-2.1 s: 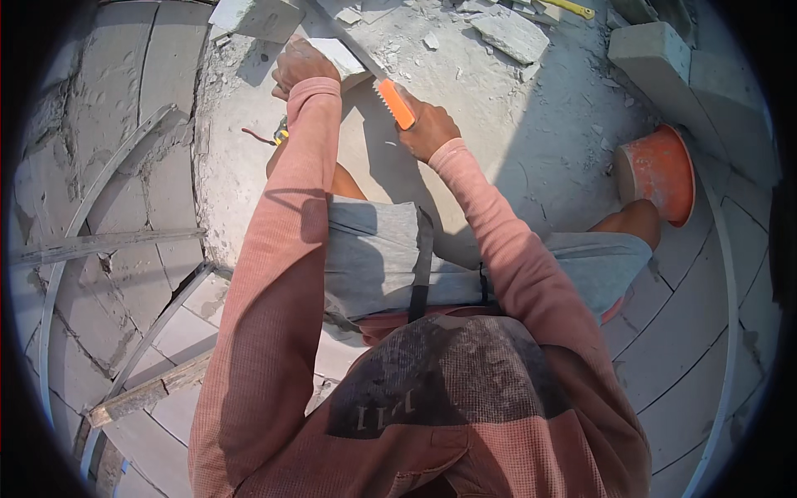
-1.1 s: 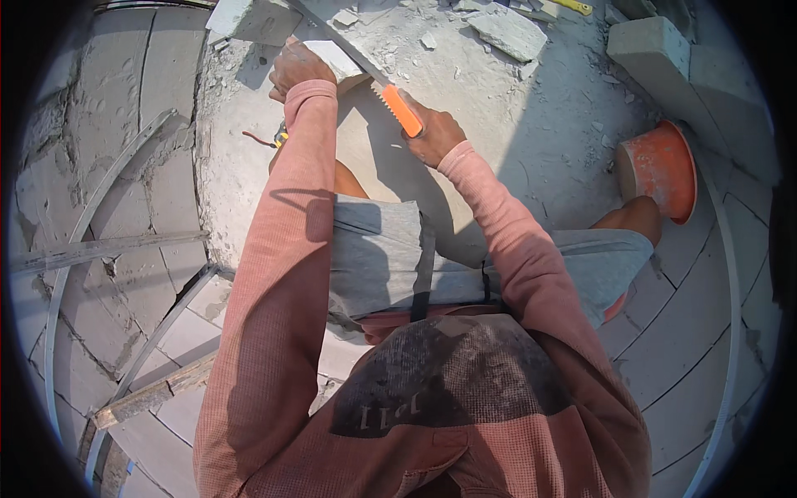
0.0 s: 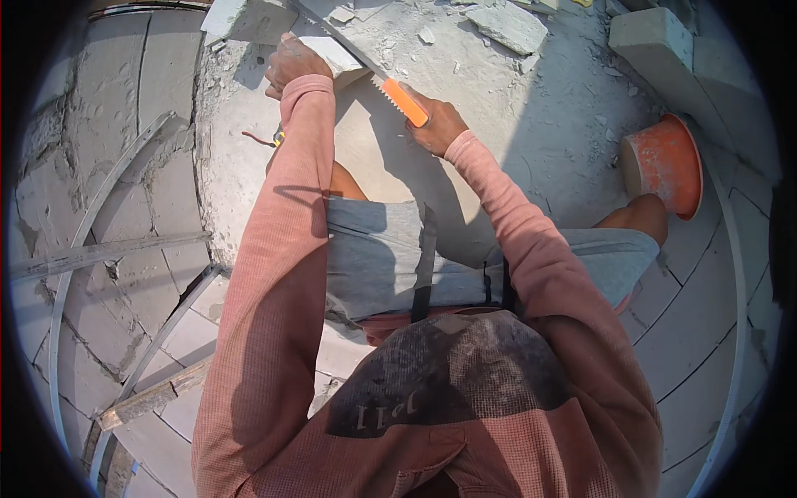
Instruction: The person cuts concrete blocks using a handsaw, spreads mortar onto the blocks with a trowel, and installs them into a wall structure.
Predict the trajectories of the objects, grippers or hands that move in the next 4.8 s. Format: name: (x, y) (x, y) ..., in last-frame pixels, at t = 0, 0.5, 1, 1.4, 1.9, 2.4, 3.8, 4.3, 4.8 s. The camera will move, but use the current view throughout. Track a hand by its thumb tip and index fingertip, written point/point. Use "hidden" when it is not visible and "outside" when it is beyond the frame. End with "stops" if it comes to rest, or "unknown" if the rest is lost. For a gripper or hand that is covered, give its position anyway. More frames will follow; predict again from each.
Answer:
orange-handled handsaw: (369, 62) (436, 110) (459, 132) (446, 139) (434, 141) (457, 127) (451, 104) (442, 101) (451, 116)
small white concrete block: (336, 59) (337, 65) (318, 70) (330, 97) (317, 56) (346, 44) (316, 110) (339, 108) (348, 89)
left hand: (292, 39)/(290, 43) (289, 32)/(284, 46) (295, 56)/(272, 72) (293, 85)/(325, 67) (269, 40)/(297, 53) (309, 27)/(305, 3) (298, 97)/(286, 122) (294, 131)/(314, 129) (323, 80)/(302, 45)
right hand: (407, 118)/(398, 76) (483, 183)/(483, 138) (496, 212)/(507, 171) (487, 214)/(495, 174) (468, 217)/(480, 177) (488, 209)/(504, 173) (490, 179)/(489, 164) (485, 191)/(492, 159) (491, 208)/(505, 172)

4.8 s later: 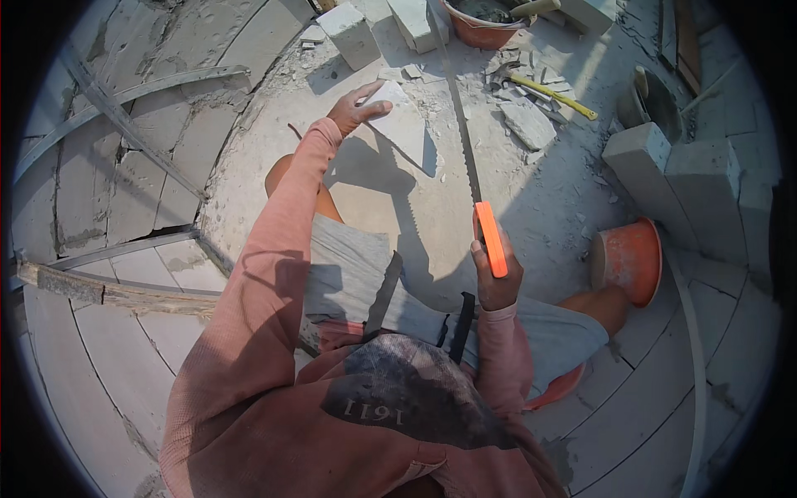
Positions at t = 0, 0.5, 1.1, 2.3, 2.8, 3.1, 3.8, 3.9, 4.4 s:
orange-handled handsaw: (470, 162) (453, 168) (459, 170) (453, 178) (475, 175) (454, 169) (457, 179) (462, 177) (420, 161)
small white concrete block: (398, 122) (407, 115) (401, 108) (398, 132) (386, 112) (388, 133) (378, 123) (377, 130) (398, 131)
left hand: (388, 103)/(382, 75) (405, 126)/(403, 74) (408, 123)/(386, 70) (414, 136)/(373, 130) (403, 127)/(367, 128) (378, 168)/(363, 156) (363, 88)/(384, 103) (358, 101)/(376, 108) (400, 137)/(374, 128)
right hand: (477, 243)/(496, 216) (464, 250)/(484, 220) (465, 249)/(483, 223) (459, 255)/(478, 230) (478, 252)/(497, 229) (465, 247)/(485, 221) (466, 260)/(480, 238) (470, 258)/(484, 237) (439, 234)/(455, 207)

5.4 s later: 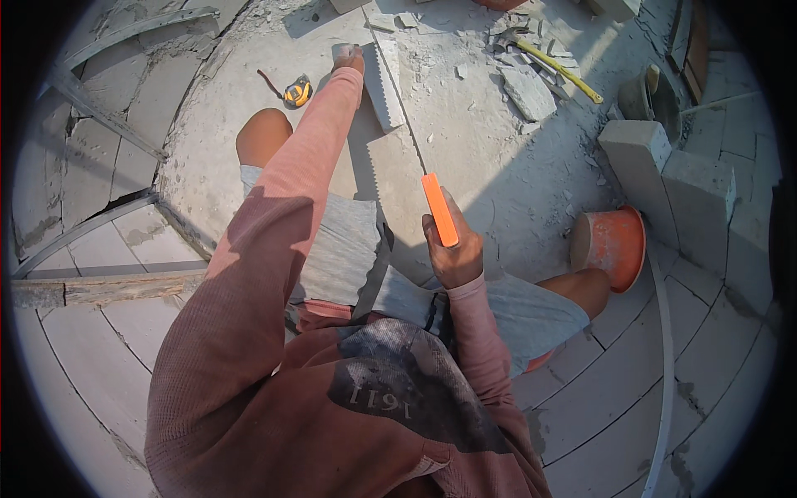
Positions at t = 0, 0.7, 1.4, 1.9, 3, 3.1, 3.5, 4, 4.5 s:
orange-handled handsaw: (413, 139) (416, 150) (406, 133) (401, 131) (404, 121) (417, 161) (403, 136) (413, 154) (418, 174)
left hand: (362, 44)/(354, 40) (342, 37)/(345, 40) (359, 37)/(351, 46) (342, 47)/(345, 53) (349, 46)/(346, 55) (345, 43)/(341, 53) (341, 49)/(338, 57) (344, 39)/(339, 50) (342, 40)/(336, 51)
right hand: (428, 218)/(444, 186) (435, 240)/(447, 201) (428, 209)/(440, 174) (423, 216)/(436, 172) (425, 195)/(432, 158) (441, 250)/(452, 212) (424, 214)/(432, 177) (434, 231)/(444, 196) (443, 254)/(451, 221)

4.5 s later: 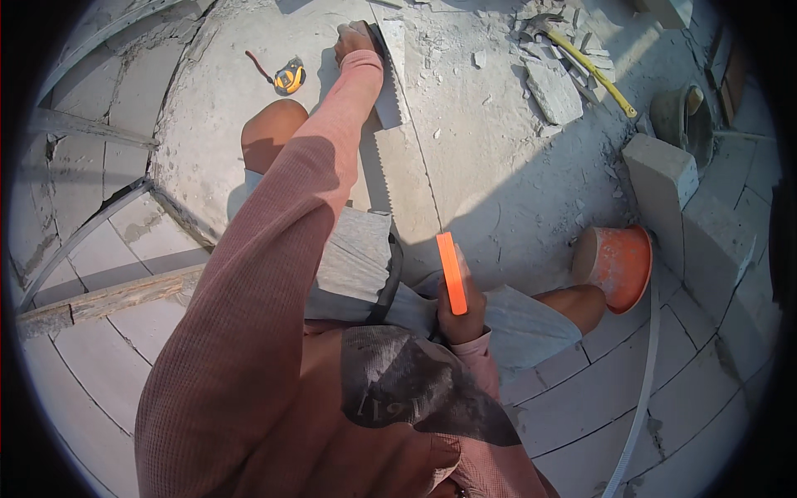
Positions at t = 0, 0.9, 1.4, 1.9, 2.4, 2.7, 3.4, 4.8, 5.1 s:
orange-handled handsaw: (431, 187) (427, 139) (435, 161) (441, 180) (434, 190) (407, 113) (434, 171) (440, 188) (430, 156)
right hand: (446, 275)/(460, 244) (445, 225)/(457, 187) (453, 251)/(466, 215) (455, 268)/(474, 237) (450, 268)/(459, 238) (424, 189)/(436, 152) (450, 251)/(460, 219) (455, 261)/(463, 232) (447, 243)/(457, 211)

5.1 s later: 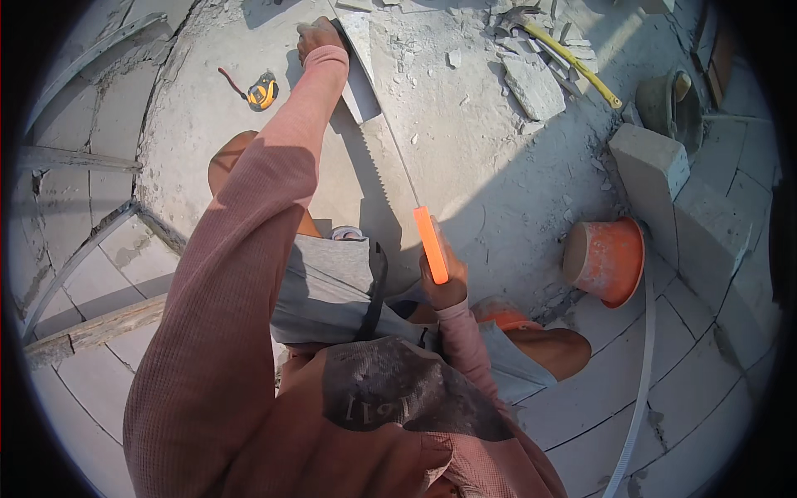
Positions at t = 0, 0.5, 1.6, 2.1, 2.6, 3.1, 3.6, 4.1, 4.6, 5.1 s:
orange-handled handsaw: (403, 164) (404, 183) (408, 166) (409, 151) (395, 119) (397, 117) (395, 113) (395, 116) stops
left hand: (318, 16)/(311, 29) (319, 17)/(312, 28) (326, 12)/(317, 24) (334, 12)/(325, 24) (336, 13)/(327, 24) (335, 13)/(327, 25) (336, 14)/(327, 26) (329, 13)/(322, 24) (329, 17)/(322, 29) (331, 21)/(322, 34)
right hand: (427, 250)/(435, 218) (426, 268)/(434, 240) (433, 253)/(439, 223) (430, 236)/(440, 204) (416, 206)/(424, 173) (421, 201)/(430, 168) (417, 192)/(424, 158) (414, 191)/(426, 158) (411, 197)/(417, 163) (417, 209)/(425, 174)

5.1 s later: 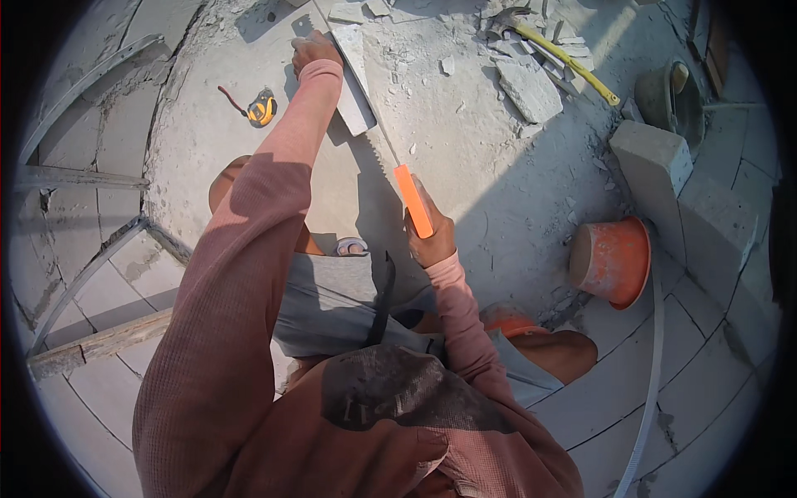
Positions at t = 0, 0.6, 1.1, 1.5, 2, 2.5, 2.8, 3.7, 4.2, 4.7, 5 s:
orange-handled handsaw: (385, 134) (399, 198) (404, 204) (390, 161) (392, 177) (398, 194) (386, 132) (395, 149) (389, 133) (386, 122) (410, 194)
left hand: (317, 39)/(310, 51) (301, 36)/(295, 48) (299, 33)/(295, 47) (310, 36)/(305, 46) (306, 26)/(301, 41) (303, 27)/(297, 42) (317, 32)/(310, 45) (321, 32)/(314, 44) (315, 33)/(309, 45) (316, 33)/(310, 45) (307, 33)/(303, 46)
right hand: (414, 219)/(419, 184) (432, 280)/(436, 250) (434, 289)/(436, 262) (413, 241)/(419, 206) (418, 261)/(424, 227) (427, 279)/(432, 244) (409, 207)/(414, 167) (423, 222)/(426, 193) (416, 204)/(419, 175) (410, 197)/(412, 166) (436, 265)/(438, 236)

